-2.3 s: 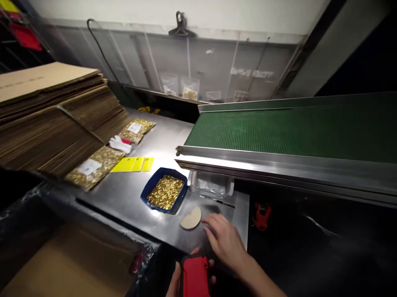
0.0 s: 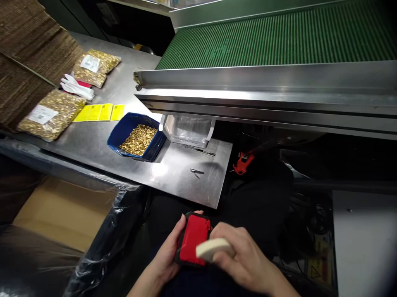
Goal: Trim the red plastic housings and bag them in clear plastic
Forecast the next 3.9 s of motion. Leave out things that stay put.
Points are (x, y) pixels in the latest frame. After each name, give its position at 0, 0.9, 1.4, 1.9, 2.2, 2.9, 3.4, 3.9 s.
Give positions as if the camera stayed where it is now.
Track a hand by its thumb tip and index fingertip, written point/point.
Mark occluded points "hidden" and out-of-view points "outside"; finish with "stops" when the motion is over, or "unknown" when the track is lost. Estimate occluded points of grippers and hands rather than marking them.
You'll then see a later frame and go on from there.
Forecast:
red and black plastic housing: (194, 239) (192, 243) (191, 242) (192, 236) (192, 234) (194, 236) (192, 236) (198, 250)
cream semicircular felt pad: (214, 248) (209, 238) (200, 237) (205, 223) (209, 240) (209, 246) (219, 236) (240, 252)
left hand: (186, 214)/(201, 214) (190, 217)/(202, 218) (190, 218)/(201, 220) (189, 216)/(198, 223) (190, 215)/(202, 223) (191, 215)/(202, 223) (185, 213)/(200, 215) (185, 213)/(211, 215)
right hand: (213, 259)/(210, 252) (210, 248)/(210, 247) (207, 246)/(207, 243) (213, 236)/(198, 220) (215, 258)/(191, 249) (217, 263)/(196, 254) (224, 255)/(208, 239) (241, 260)/(241, 217)

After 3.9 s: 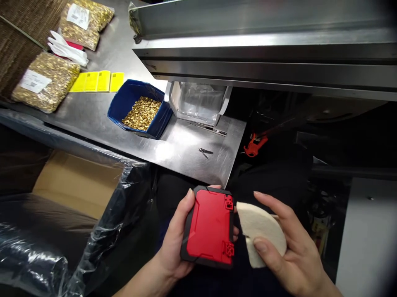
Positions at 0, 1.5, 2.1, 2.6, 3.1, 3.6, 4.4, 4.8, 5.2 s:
red and black plastic housing: (209, 227) (202, 211) (201, 208) (193, 206) (205, 233) (205, 231) (203, 229) (202, 224) (201, 226)
cream semicircular felt pad: (261, 233) (227, 263) (226, 261) (235, 221) (222, 246) (218, 228) (220, 238) (214, 229) (216, 220)
left hand: (194, 190)/(222, 193) (182, 219)/(185, 174) (174, 220)/(185, 173) (169, 191)/(184, 175) (196, 207)/(208, 202) (203, 204)/(214, 207) (202, 201)/(213, 206) (200, 201)/(212, 208) (199, 200)/(210, 211)
right hand: (256, 239)/(258, 196) (217, 239)/(218, 258) (216, 237)/(215, 254) (232, 220)/(231, 197) (228, 251)/(229, 250) (222, 242)/(232, 238) (220, 243)/(231, 240) (218, 237)/(228, 236) (217, 234)/(225, 233)

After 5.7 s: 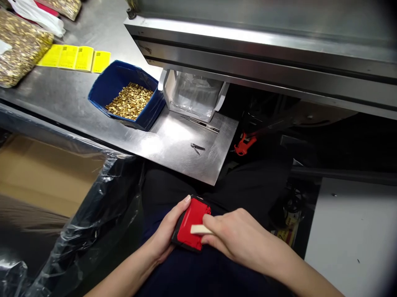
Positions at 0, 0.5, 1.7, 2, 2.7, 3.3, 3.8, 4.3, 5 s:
red and black plastic housing: (192, 224) (190, 224) (191, 222) (191, 221) (191, 220) (191, 223) (189, 222) (190, 224) (167, 221)
cream semicircular felt pad: (200, 230) (205, 218) (197, 225) (198, 226) (202, 209) (204, 209) (202, 229) (197, 233) (158, 134)
left hand: (190, 196)/(201, 207) (189, 197)/(199, 208) (190, 196)/(201, 210) (191, 195)/(202, 211) (189, 198)/(194, 208) (190, 200)/(194, 209) (189, 197)/(201, 208) (189, 198)/(200, 206) (158, 199)/(179, 193)
right hand: (204, 232)/(213, 232) (205, 227)/(213, 228) (204, 232)/(214, 231) (204, 229)/(213, 229) (206, 213)/(212, 220) (207, 216)/(212, 223) (207, 238)/(214, 237) (200, 235)/(210, 232) (183, 155)/(186, 151)

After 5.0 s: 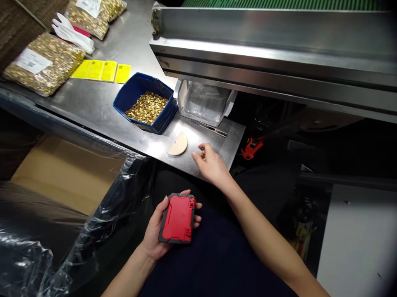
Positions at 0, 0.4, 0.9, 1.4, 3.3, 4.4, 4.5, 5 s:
red and black plastic housing: (178, 219) (177, 201) (170, 206) (172, 203) hidden (191, 158) stops
orange air blow gun: (251, 148) (251, 148) (249, 159) (209, 210) (244, 147) (251, 147) stops
left hand: (170, 196)/(189, 193) (167, 186)/(178, 179) (164, 194)/(166, 182) (176, 191)/(172, 179) unknown
right hand: (194, 156)/(196, 153) (260, 157)/(255, 151) (255, 161)/(247, 152) (216, 212)/(219, 209) (244, 149)/(244, 141) (285, 159)/(281, 157) (284, 157)/(279, 155) (284, 152)/(277, 151)

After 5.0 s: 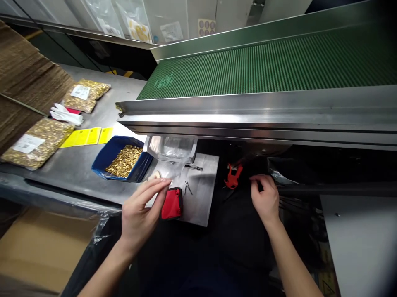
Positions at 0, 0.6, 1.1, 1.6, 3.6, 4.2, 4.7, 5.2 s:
red and black plastic housing: (172, 203) (172, 203) (172, 203) (172, 203) (156, 252) (161, 247) (162, 237) (171, 261)
small clear plastic bag: (175, 171) (211, 219) (235, 219) (219, 218) (159, 240) (158, 236) (159, 235) (171, 259)
left hand: (166, 189)/(172, 182) (181, 213)/(182, 205) (228, 221)/(224, 218) (214, 208)/(209, 209) (156, 242)/(149, 262) (146, 238)/(144, 241) (161, 259)/(165, 254) outside/(173, 231)
right hand: (255, 181)/(249, 180) (205, 212)/(209, 216) (226, 231)/(247, 244) (224, 231)/(242, 248) (166, 266)/(166, 262) (169, 263)/(170, 258) (168, 258)/(169, 254) (176, 226)/(174, 254)

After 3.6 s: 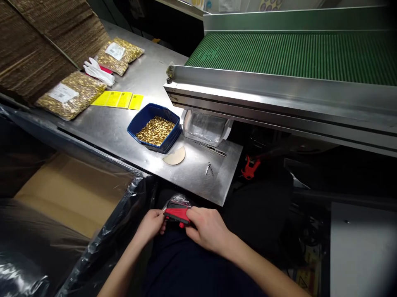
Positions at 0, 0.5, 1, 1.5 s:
red and black plastic housing: (178, 214) (181, 211) (183, 203) (195, 222)
small clear plastic bag: (177, 205) (180, 201) (184, 199) (195, 221)
left hand: (171, 208)/(165, 223) (171, 199)/(168, 202) (189, 218)/(192, 215) (197, 251)/(199, 198)
right hand: (187, 227)/(187, 224) (188, 225)/(190, 221) (189, 220)/(189, 218) (204, 194)/(196, 218)

